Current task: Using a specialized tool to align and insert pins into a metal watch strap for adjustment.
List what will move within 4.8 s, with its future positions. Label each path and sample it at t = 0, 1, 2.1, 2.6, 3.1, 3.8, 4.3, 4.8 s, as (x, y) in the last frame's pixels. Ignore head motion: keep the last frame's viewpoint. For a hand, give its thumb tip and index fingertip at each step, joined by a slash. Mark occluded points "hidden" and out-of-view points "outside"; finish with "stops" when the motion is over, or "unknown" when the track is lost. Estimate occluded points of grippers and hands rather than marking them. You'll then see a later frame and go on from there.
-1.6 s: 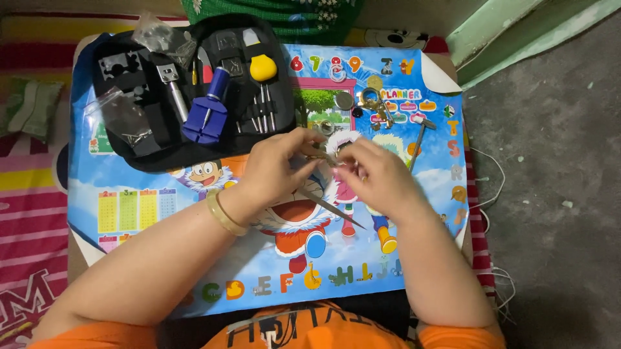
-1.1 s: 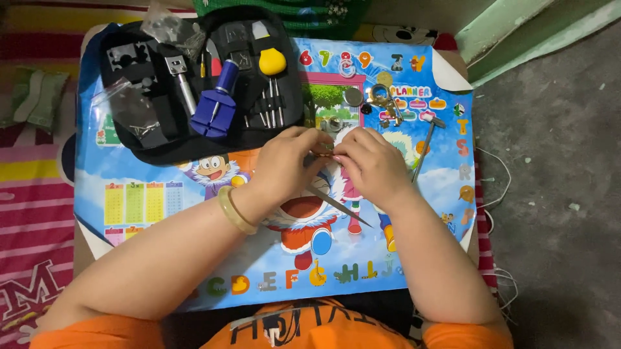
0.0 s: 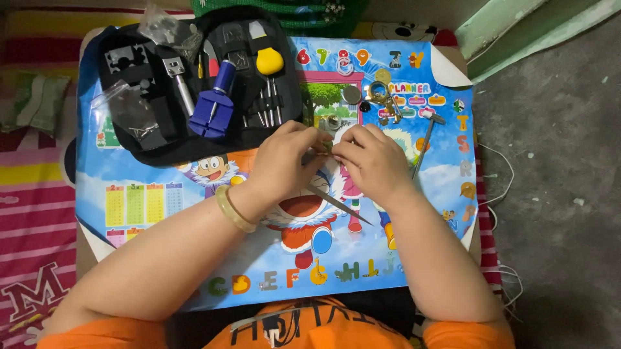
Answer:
gold metal watch strap: (327, 149) (352, 149) stops
small metal watchmaker's hammer: (427, 139) (427, 147) (372, 164) (375, 158) (350, 165) (355, 162) (354, 160) (350, 159)
left hand: (325, 160)/(325, 148) (320, 160)/(329, 135) (321, 161)/(330, 128) (321, 160)/(329, 127) stops
right hand: (338, 151)/(336, 154) (422, 152)/(437, 157) (386, 180)/(379, 166) (386, 179)/(380, 180) (370, 186)/(363, 176) (375, 186)/(363, 168) stops

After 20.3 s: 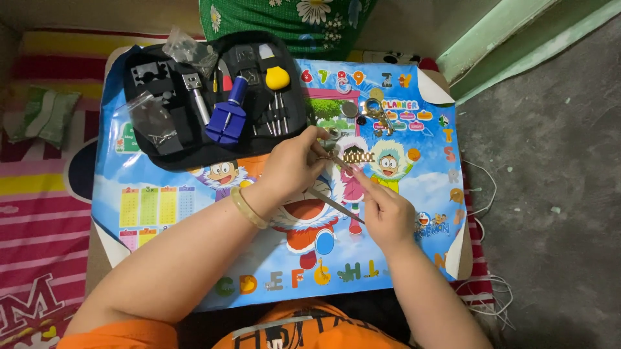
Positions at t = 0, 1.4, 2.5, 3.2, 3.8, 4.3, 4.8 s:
small metal watchmaker's hammer: (343, 166) (348, 166) (420, 156) (418, 148) stops
left hand: (322, 165)/(327, 138) (324, 164)/(327, 140) (326, 158)/(327, 149) (328, 164)/(330, 159) (327, 162)/(330, 156) (328, 149)/(332, 136) (330, 150)/(334, 136)
right hand: (371, 191)/(357, 173) (370, 190)/(359, 173) (413, 170)/(426, 151) (344, 163)/(347, 149) (340, 162)/(345, 156) (345, 157)/(343, 148) (345, 158)/(340, 151)

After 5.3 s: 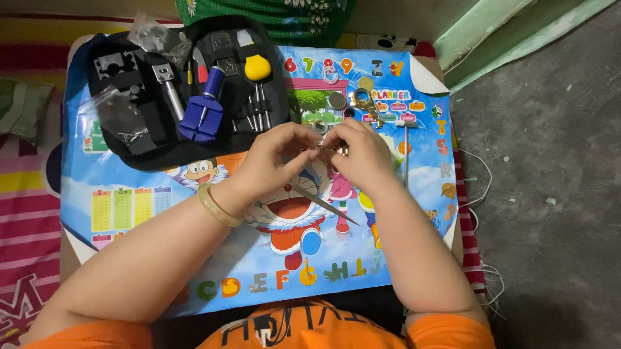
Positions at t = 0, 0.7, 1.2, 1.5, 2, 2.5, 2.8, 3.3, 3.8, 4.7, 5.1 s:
gold metal watch strap: (331, 149) (319, 144) (316, 145) (316, 146) (319, 146) (311, 143) (310, 140) (305, 139) (304, 140) (343, 149) (342, 148)
left hand: (316, 152)/(320, 139) (315, 149)/(319, 138) (318, 152)/(319, 136) (319, 153)/(320, 138) (318, 152)/(319, 136) (311, 148)/(312, 134) (309, 143)/(310, 129) (307, 142)/(307, 128) (306, 143)/(309, 132) (305, 137)/(303, 128) (307, 139)/(307, 131)
right hand: (335, 156)/(327, 147) (334, 144)/(335, 132) (324, 152)/(327, 142) (323, 150)/(324, 146) (328, 147)/(319, 144) (326, 146)/(315, 143) (328, 144)/(322, 125) (318, 151)/(314, 129) (317, 155)/(313, 131) (311, 206)/(321, 188) (331, 213)/(319, 194)

